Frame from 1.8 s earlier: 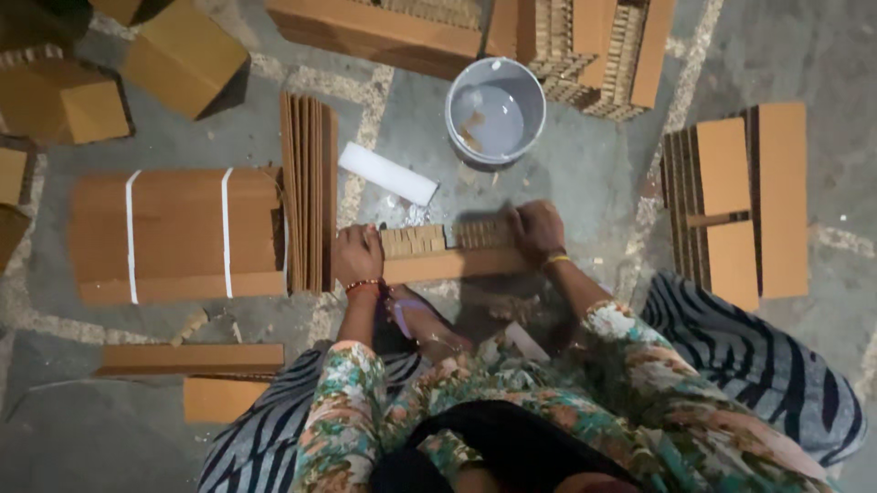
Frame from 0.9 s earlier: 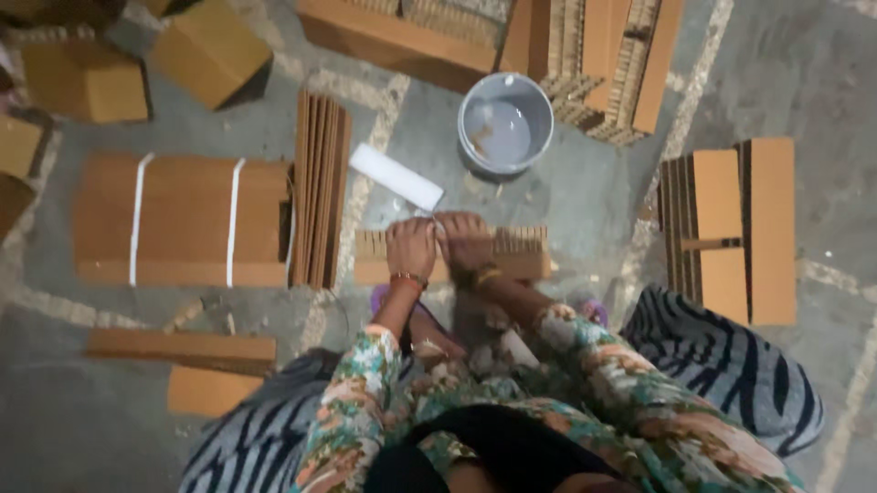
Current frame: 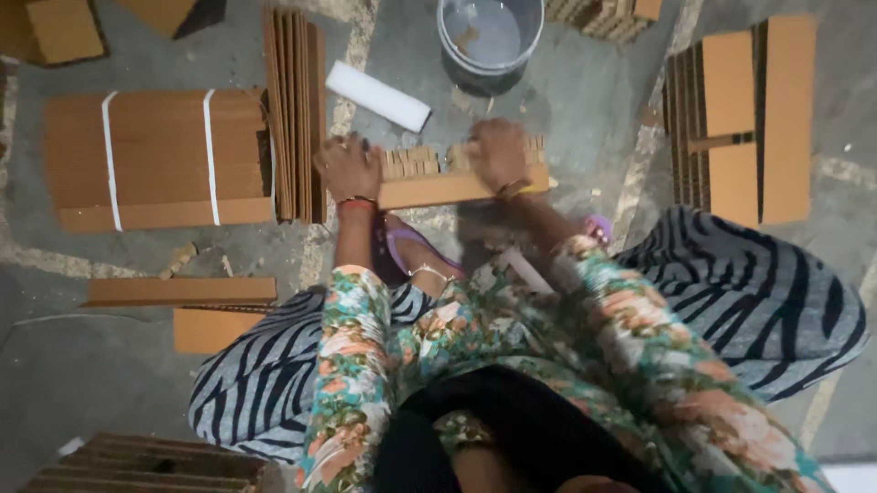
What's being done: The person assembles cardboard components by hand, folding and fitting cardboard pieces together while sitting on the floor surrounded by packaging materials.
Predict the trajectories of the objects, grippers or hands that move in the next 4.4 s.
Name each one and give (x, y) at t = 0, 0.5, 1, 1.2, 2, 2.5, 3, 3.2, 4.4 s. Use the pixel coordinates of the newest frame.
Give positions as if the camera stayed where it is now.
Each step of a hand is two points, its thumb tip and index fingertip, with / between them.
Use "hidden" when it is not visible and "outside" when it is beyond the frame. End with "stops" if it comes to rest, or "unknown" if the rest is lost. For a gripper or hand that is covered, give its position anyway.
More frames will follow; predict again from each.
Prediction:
honeycomb cardboard block with brown cover: (445, 175) (451, 185) (447, 168) (442, 168) (453, 172) (456, 181) (462, 162) (461, 178) (451, 176)
left hand: (377, 149)/(358, 135) (351, 152)/(349, 155) (350, 146)/(339, 146) (351, 147)/(347, 148) (336, 136)/(348, 146) (346, 153)/(356, 159) (432, 124)/(423, 128) (467, 124)/(463, 132) (357, 143)/(354, 141)
right hand: (470, 150)/(473, 134) (535, 135)/(532, 143) (525, 123)/(528, 126) (527, 120)/(534, 122) (558, 112)/(542, 130) (557, 129)/(548, 144) (496, 121)/(501, 117) (467, 115)/(471, 114) (524, 126)/(528, 130)

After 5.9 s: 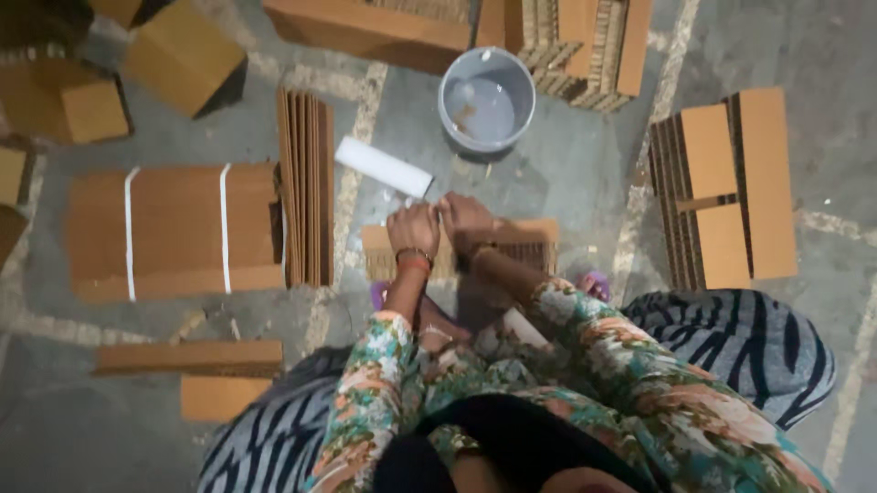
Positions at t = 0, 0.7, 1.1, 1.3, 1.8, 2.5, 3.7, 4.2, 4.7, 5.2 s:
honeycomb cardboard block with brown cover: (460, 251) (461, 232) (448, 230) (450, 241) (445, 236) (444, 216) (467, 215) (467, 234) (468, 232) (460, 226)
left hand: (432, 209)/(426, 213) (433, 189)/(427, 195) (366, 202)/(361, 208) (356, 214)/(359, 218) (355, 211)/(355, 215) (380, 212)/(346, 197) (445, 245)/(428, 195) (441, 262)/(424, 210) (442, 260)/(424, 209) (449, 252)/(441, 198)
right hand: (441, 202)/(444, 206) (436, 195)/(442, 198) (511, 187)/(517, 192) (520, 191)/(527, 201) (520, 189)/(525, 191) (518, 185)/(527, 173) (466, 251)/(462, 190) (502, 253)/(499, 201) (504, 234)/(495, 199) (475, 249)/(473, 194)

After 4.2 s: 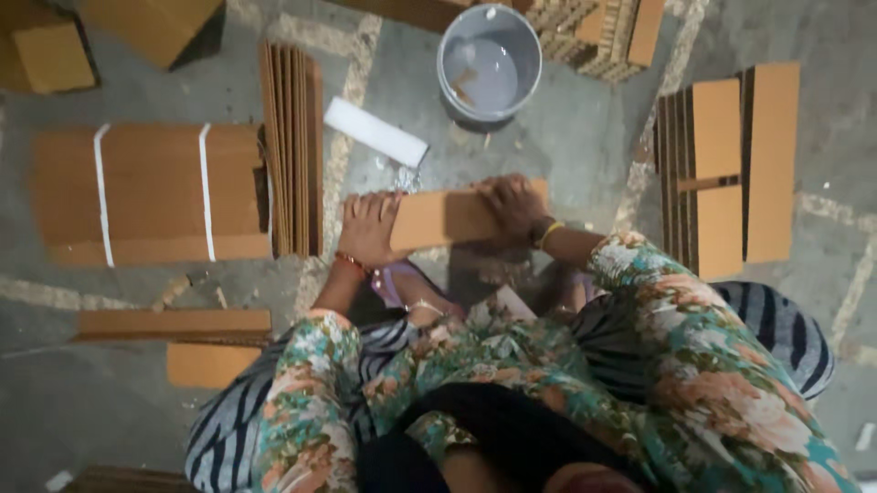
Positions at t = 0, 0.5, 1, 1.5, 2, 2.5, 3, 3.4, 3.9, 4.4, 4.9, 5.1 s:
honeycomb cardboard block with brown cover: (445, 218) (448, 214) (439, 209) (443, 212) (445, 198) (449, 208) (446, 217) (449, 204) (439, 214) stops
left hand: (416, 246)/(398, 191) (418, 244)/(399, 189) (428, 236)/(419, 178) (439, 239)/(426, 176) (448, 228)/(426, 167) (410, 239)/(385, 184) (410, 245)/(393, 195) (412, 236)/(406, 187) (431, 241)/(410, 183) (434, 244)/(417, 188) (422, 244)/(410, 186) (405, 241)/(381, 181)
right hand: (483, 238)/(481, 183) (488, 218)/(480, 179) (455, 233)/(453, 174) (443, 243)/(439, 188) (443, 234)/(439, 174) (500, 221)/(502, 172) (499, 239)/(500, 184) (494, 210)/(496, 167) (424, 238)/(423, 185) (431, 248)/(429, 192) (444, 245)/(438, 184) (494, 231)/(493, 172)

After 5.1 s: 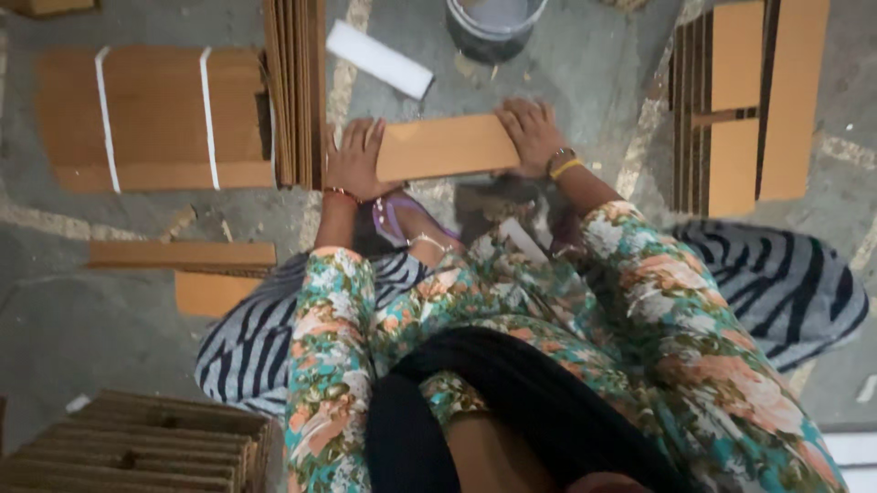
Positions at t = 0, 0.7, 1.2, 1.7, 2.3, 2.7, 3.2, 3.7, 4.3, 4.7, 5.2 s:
honeycomb cardboard block with brown cover: (443, 148) (446, 153) (450, 141) (448, 129) (452, 162) (454, 152) (457, 148) (455, 167) (453, 161) (448, 154) (449, 166)
left hand: (405, 183)/(379, 118) (406, 188)/(402, 142) (373, 119)/(334, 109) (321, 100)/(337, 95) (370, 132)/(364, 134) (373, 116)/(370, 118) (403, 124)/(392, 117) (425, 131)/(417, 132) (424, 131)/(416, 130) (363, 122)/(360, 125) (363, 129)/(362, 131)
right hand: (497, 174)/(499, 111) (508, 164)/(506, 117) (525, 103)/(533, 88) (541, 99)/(560, 97) (520, 131)/(526, 130) (521, 117)/(525, 121) (450, 129)/(457, 114) (426, 139)/(429, 133) (433, 149)/(433, 130) (522, 128)/(526, 125) (530, 137)/(534, 132)

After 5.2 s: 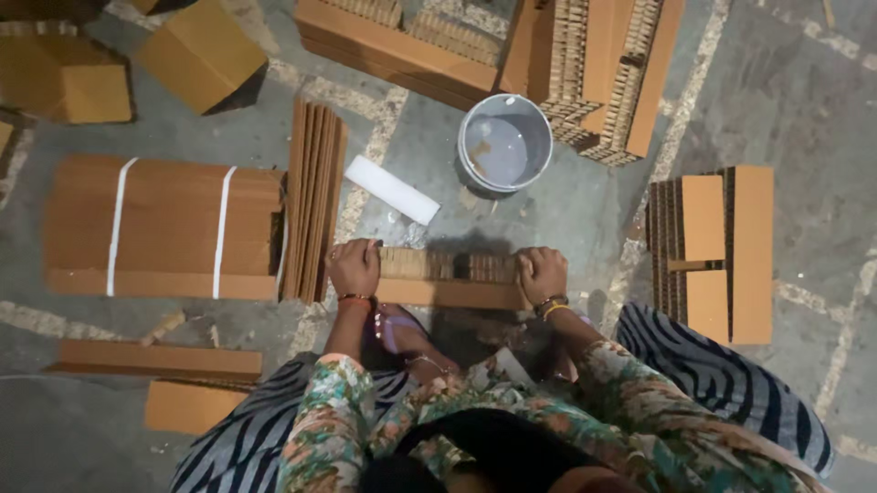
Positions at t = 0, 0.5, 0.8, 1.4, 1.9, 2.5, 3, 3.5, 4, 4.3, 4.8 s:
honeycomb cardboard block with brown cover: (448, 279) (439, 267) (452, 262) (452, 265) (451, 268) (452, 277) (457, 261) (452, 256) (451, 267) (452, 272) (459, 266)
left hand: (374, 243)/(371, 244) (378, 232)/(373, 233) (416, 240)/(410, 232) (424, 242)/(418, 235) (421, 242)/(416, 235) (366, 233)/(362, 240) (379, 226)/(368, 229) (352, 226)/(356, 240) (360, 236)/(357, 241) (362, 238)/(357, 244) (383, 232)/(381, 222)
right hand: (521, 258)/(524, 253) (494, 256)/(497, 241) (432, 245)/(439, 232) (429, 247)/(439, 239) (430, 251)/(435, 236) (521, 251)/(524, 247) (532, 224)/(538, 227) (541, 226)/(539, 227) (541, 225)/(532, 237) (541, 229)/(534, 239) (520, 228)/(524, 234)

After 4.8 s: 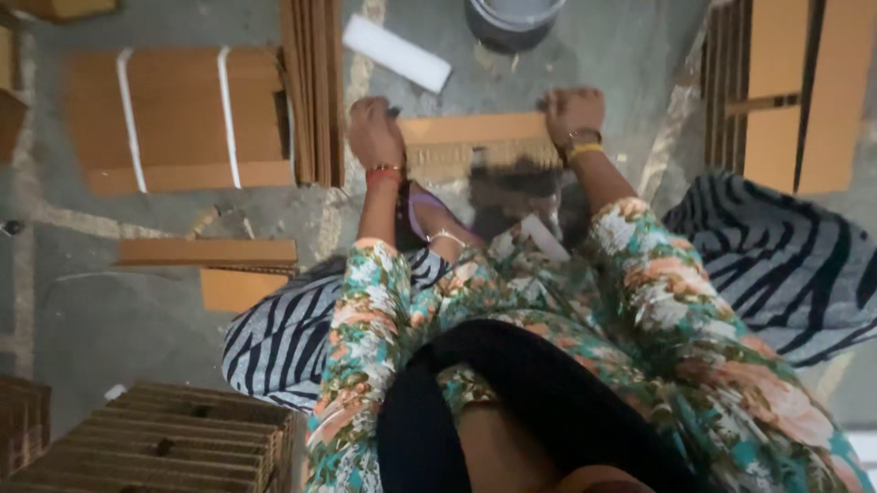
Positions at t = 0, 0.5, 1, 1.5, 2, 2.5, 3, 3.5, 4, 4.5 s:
honeycomb cardboard block with brown cover: (476, 145) (469, 146) (469, 140) (469, 149) (468, 148) (472, 121) outside outside outside outside
white foam block: (396, 53) (396, 53) (396, 53) (396, 53) (396, 53) (396, 53) (396, 53) (396, 53) (396, 53) (372, 20)
left hand: (387, 112)/(383, 100) (439, 104)/(437, 87) (441, 95)/(435, 91) (362, 110)/(366, 115) (369, 105)/(367, 118) (392, 116)/(377, 114) (379, 148)/(374, 137) (400, 145)/(402, 143) (417, 142)/(420, 140) (422, 122)/(423, 116)
right hand: (546, 93)/(551, 102) (442, 108)/(449, 108) (444, 97)/(452, 102) (552, 89)/(560, 94) (550, 90)/(558, 93) (494, 164)/(477, 101) (559, 32)/outside outside outside (392, 54)/(404, 15)

